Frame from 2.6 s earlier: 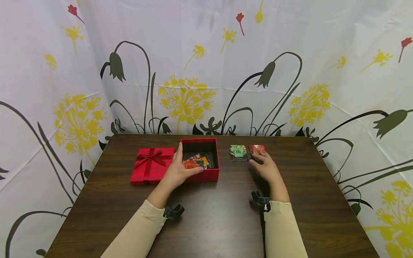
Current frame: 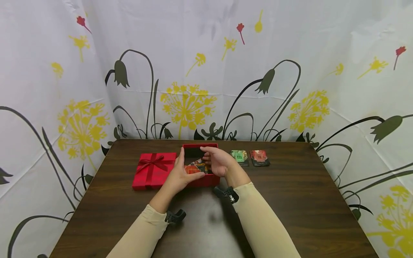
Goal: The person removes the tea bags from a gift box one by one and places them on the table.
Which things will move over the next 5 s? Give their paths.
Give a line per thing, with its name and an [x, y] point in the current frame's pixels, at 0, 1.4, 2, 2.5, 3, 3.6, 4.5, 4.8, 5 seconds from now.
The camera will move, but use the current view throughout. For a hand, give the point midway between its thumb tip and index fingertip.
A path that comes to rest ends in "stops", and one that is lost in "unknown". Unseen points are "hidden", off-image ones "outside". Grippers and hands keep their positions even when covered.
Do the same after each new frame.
orange-red tea bag: [194, 169] [192, 168] [194, 163] [194, 160] [203, 155] [242, 144] [286, 142] [295, 147] [293, 148]
right hand: [194, 150] [184, 162] [187, 161] [190, 156] [199, 152] [237, 144] [281, 143] [290, 146] [290, 149]

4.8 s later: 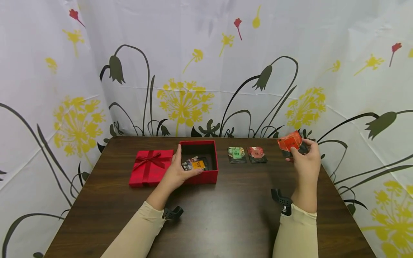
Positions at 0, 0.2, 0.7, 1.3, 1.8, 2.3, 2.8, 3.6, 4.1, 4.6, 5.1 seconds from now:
orange-red tea bag: [292, 143] [291, 145] [286, 152] [283, 158] [282, 159] [281, 155] stops
right hand: [287, 142] [287, 146] [283, 158] [275, 161] [271, 161] [264, 160] [260, 159] [260, 159] [260, 157] [256, 151] [253, 144]

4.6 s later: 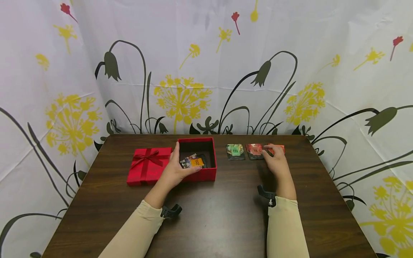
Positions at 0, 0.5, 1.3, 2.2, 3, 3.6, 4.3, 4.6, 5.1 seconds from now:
yellow-label tea bag: [196, 162] [196, 162] [196, 162] [196, 162] [196, 162] [196, 162] [190, 163] [188, 164] [186, 163]
right hand: [255, 148] [251, 141] [219, 145] [187, 143] [185, 148] [181, 147] [182, 152] [183, 155] [181, 156]

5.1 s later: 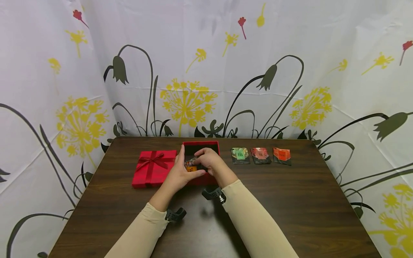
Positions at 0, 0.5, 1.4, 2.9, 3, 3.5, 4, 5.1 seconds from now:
yellow-label tea bag: [192, 166] [194, 162] [194, 161] [203, 155] [204, 156] [215, 161] [231, 168] [243, 178]
right hand: [186, 158] [187, 152] [189, 151] [200, 149] [202, 151] [210, 161] [228, 163] [237, 174]

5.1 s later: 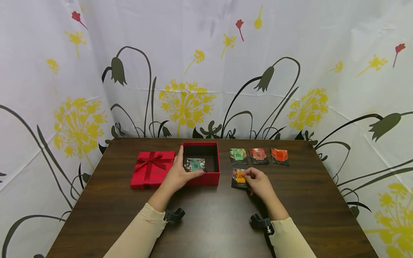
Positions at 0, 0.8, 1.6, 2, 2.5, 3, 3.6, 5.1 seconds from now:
right hand: [235, 175] [233, 174] [235, 173] [237, 172] [245, 166] [234, 159] [201, 153] [192, 152]

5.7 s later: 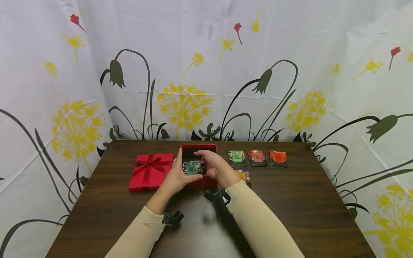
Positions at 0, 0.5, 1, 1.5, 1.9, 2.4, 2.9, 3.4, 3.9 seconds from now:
teal-label tea bag: [192, 168] [190, 168] [190, 167] [191, 163] [192, 161] [193, 161] [196, 159] [204, 161] [222, 164]
right hand: [188, 155] [185, 156] [184, 158] [185, 159] [185, 155] [183, 155] [187, 150] [197, 153] [217, 160]

